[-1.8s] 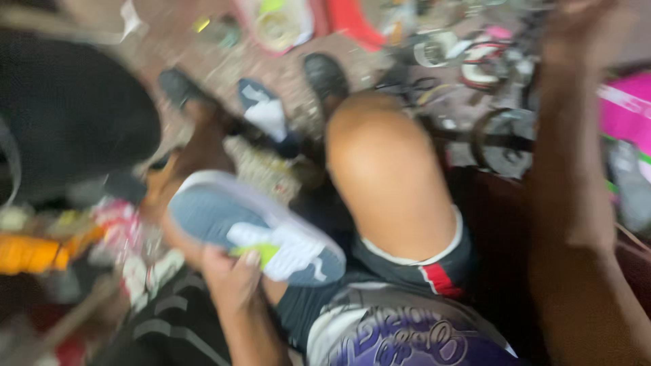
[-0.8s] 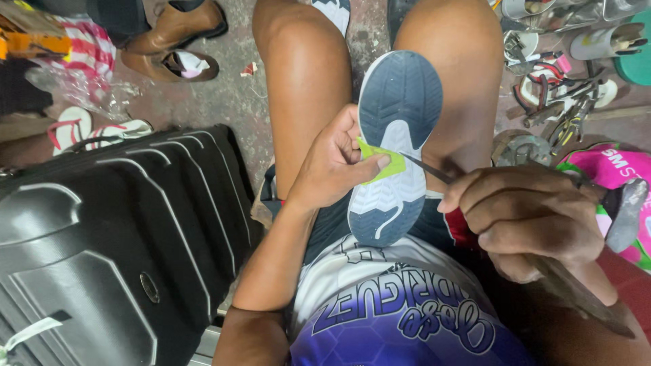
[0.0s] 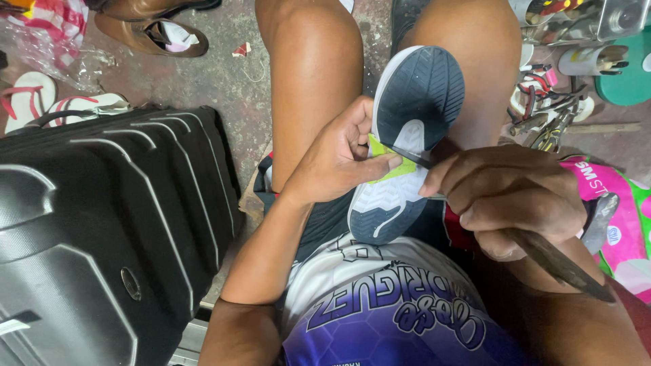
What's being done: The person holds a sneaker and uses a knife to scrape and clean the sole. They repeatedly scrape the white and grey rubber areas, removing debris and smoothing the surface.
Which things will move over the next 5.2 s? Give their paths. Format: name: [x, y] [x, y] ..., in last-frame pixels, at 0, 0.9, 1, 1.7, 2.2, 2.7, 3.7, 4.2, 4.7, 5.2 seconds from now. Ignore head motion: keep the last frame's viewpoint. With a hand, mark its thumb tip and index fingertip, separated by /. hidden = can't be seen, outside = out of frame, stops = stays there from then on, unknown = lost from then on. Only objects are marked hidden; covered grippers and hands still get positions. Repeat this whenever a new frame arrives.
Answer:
grey and white sneaker: [406, 145] [417, 148] [417, 147] [414, 139] [410, 137] [414, 138] [418, 143] [417, 145] [402, 118] [394, 109]
knife with dark handle: [503, 226] [500, 235] [498, 235] [510, 242] [531, 238] [519, 240] [513, 245] [506, 246] [576, 217] [575, 253]
lime green patch piece: [393, 161] [404, 165] [401, 165] [399, 158] [395, 156] [399, 159] [401, 160] [403, 160] [397, 148] [396, 138]
left hand: [397, 163]/[397, 124] [404, 163]/[408, 126] [405, 163]/[408, 126] [403, 154]/[399, 120] [398, 155]/[395, 119] [403, 158]/[398, 124] [406, 159]/[400, 125] [407, 157]/[402, 124] [397, 146]/[381, 75] [391, 136]/[369, 71]
right hand: [496, 257]/[474, 217] [463, 252]/[465, 217] [461, 251]/[466, 217] [475, 265]/[473, 226] [504, 258]/[497, 222] [494, 275]/[488, 226] [477, 263]/[481, 227] [464, 259]/[481, 230] [618, 272]/[564, 250] [586, 280]/[527, 233]

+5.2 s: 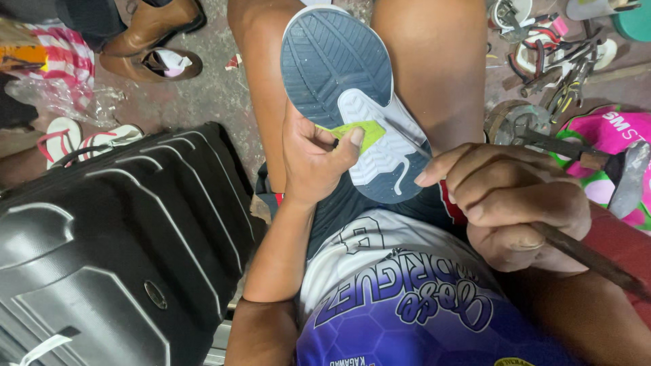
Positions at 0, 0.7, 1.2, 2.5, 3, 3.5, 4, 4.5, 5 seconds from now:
grey and white sneaker: [354, 105] [351, 108] [357, 109] [333, 105] [354, 111] [382, 106] [371, 139] [359, 133] [352, 139]
knife with dark handle: [529, 222] [522, 194] [480, 174] hidden [460, 113] [432, 75] [394, 107] [364, 101] [356, 119]
lime green patch piece: [362, 132] [360, 137] [360, 129] [345, 138] [371, 149] [399, 129] [392, 148] [381, 141] [369, 147]
left hand: [356, 132]/[323, 73] [355, 133]/[325, 77] [357, 126]/[327, 71] [335, 133]/[310, 90] [363, 148]/[332, 96] [384, 131]/[367, 88] [300, 169]/[336, 117] [336, 158]/[348, 108] [352, 164]/[354, 103]
right hand: [537, 249]/[486, 208] [528, 219]/[468, 191] [457, 173]/[445, 171] [499, 237]/[494, 196] [399, 162]/[438, 84] [412, 129]/[444, 62] [390, 153]/[417, 101] [374, 143]/[380, 79] [373, 154]/[382, 100]

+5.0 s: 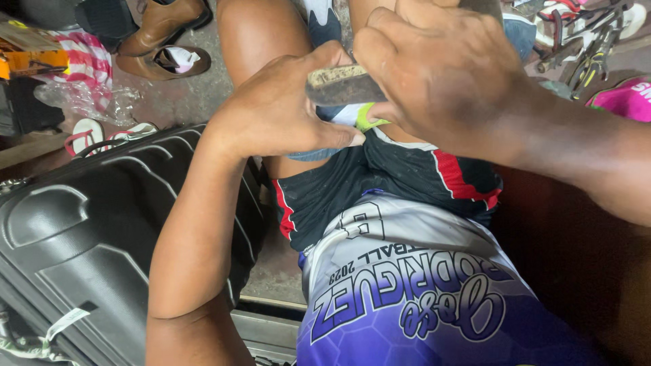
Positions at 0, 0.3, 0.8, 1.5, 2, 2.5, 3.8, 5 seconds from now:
grey and white sneaker: [351, 110] [354, 104] [406, 58] [377, 9] outside outside outside [440, 5]
knife with dark handle: [351, 85] [355, 79] [461, 99] [523, 112] [420, 62] [438, 52] [501, 190] [474, 173]
lime green patch piece: [369, 118] [372, 112] [379, 110] [372, 63] [369, 42] [380, 43] [384, 82] [395, 82]
left hand: [354, 139]/[353, 73] [372, 129]/[358, 71] [374, 118]/[352, 92] [351, 74]/[350, 45] [352, 62]/[333, 34] [365, 61]/[347, 33] [384, 93]/[358, 68] [388, 94]/[362, 67]
right hand: [374, 125]/[377, 60] [367, 121]/[386, 57] [515, 179]/[521, 159] [477, 111]/[490, 111] [383, 64]/[380, 32] [398, 62]/[393, 43] [440, 244]/[455, 181] [416, 231]/[440, 174]

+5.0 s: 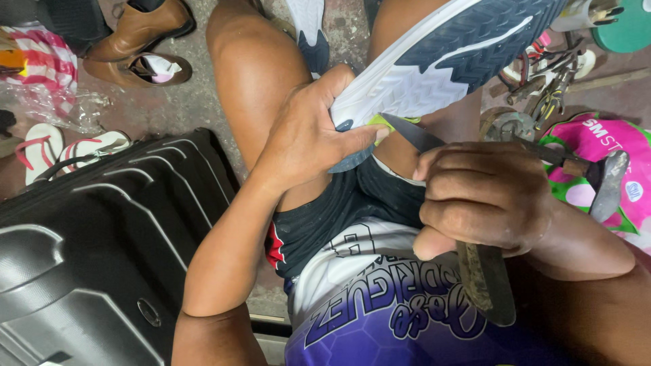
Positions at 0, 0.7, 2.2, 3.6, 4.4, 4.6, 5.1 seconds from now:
grey and white sneaker: [432, 63] [433, 67] [405, 65] [331, 22] [335, 41] [375, 48] [424, 59]
knife with dark handle: [463, 219] [478, 222] [536, 195] [424, 72] [516, 113] [543, 178] [520, 222]
lime green patch piece: [390, 123] [388, 127] [381, 117] [356, 113] [350, 123] [371, 126] [392, 131]
left hand: [383, 133]/[360, 106] [383, 133]/[361, 106] [374, 120]/[371, 91] [352, 123]/[337, 60] [351, 130]/[338, 66] [374, 131]/[364, 77] [400, 134]/[396, 83]
right hand: [413, 265]/[434, 216] [426, 266]/[446, 219] [493, 233]/[493, 194] [364, 109]/[391, 102] [516, 168]/[504, 166] [553, 274]/[549, 258] [452, 274]/[472, 226]

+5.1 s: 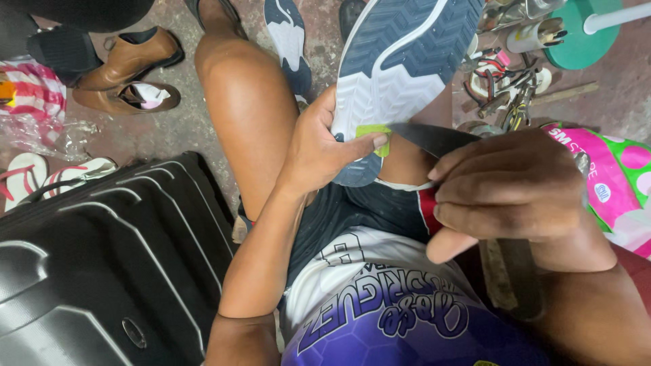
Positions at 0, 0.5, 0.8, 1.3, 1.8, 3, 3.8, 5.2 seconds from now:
grey and white sneaker: [399, 71] [384, 77] [329, 73] [316, 70] [317, 69] [309, 75] [312, 79] [343, 90]
knife with dark handle: [488, 208] [503, 188] [497, 162] [499, 171] [496, 169] [506, 157] [504, 156] [491, 188]
lime green patch piece: [374, 137] [369, 136] [345, 132] [338, 122] [338, 123] [334, 122] [333, 123] [353, 116]
left hand: [382, 139]/[376, 94] [372, 138]/[371, 96] [337, 130]/[346, 86] [324, 124]/[335, 86] [325, 125]/[336, 85] [320, 125]/[325, 78] [319, 126]/[324, 83] [344, 117]/[348, 84]
right hand: [432, 262]/[446, 215] [452, 243]/[453, 194] [641, 212]/[576, 195] [553, 175]/[475, 173] [543, 170]/[469, 170] [484, 141]/[462, 164] [486, 143]/[458, 172] [509, 234]/[479, 198]

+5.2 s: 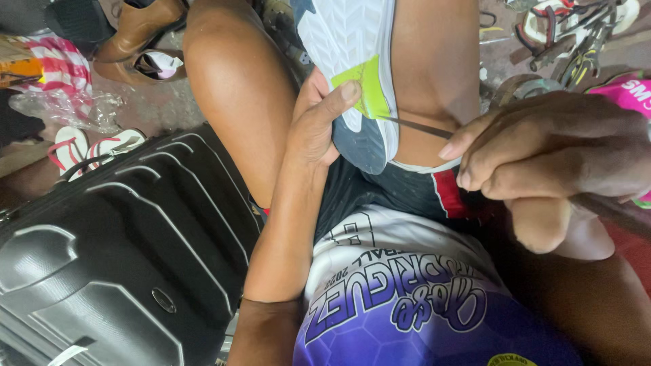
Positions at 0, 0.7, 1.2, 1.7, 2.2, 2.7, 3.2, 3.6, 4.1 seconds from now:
grey and white sneaker: [351, 56] [344, 61] [344, 65] [343, 63] [338, 58] [307, 32] [291, 37] [288, 25] [281, 50]
knife with dark handle: [529, 175] [476, 152] [483, 160] [484, 182] [445, 123] [412, 73] [468, 37] [399, 64] [379, 72]
lime green patch piece: [365, 86] [356, 93] [356, 97] [354, 98] [357, 87] [345, 86] [409, 30] [367, 60] [354, 101]
left hand: [352, 89]/[359, 46] [338, 93]/[361, 60] [335, 99]/[362, 61] [335, 99]/[361, 63] [340, 93]/[352, 51] [325, 93]/[314, 45] [256, 73]/[290, 37] [259, 71]/[292, 41] [253, 39]/[279, 18]
right hand: [549, 234]/[512, 187] [498, 273]/[481, 211] [468, 297]/[473, 233] [455, 290]/[462, 224] [482, 206]/[483, 201] [347, 107]/[367, 76] [402, 57]/[419, 41] [356, 89]/[368, 74] [337, 128]/[370, 110]

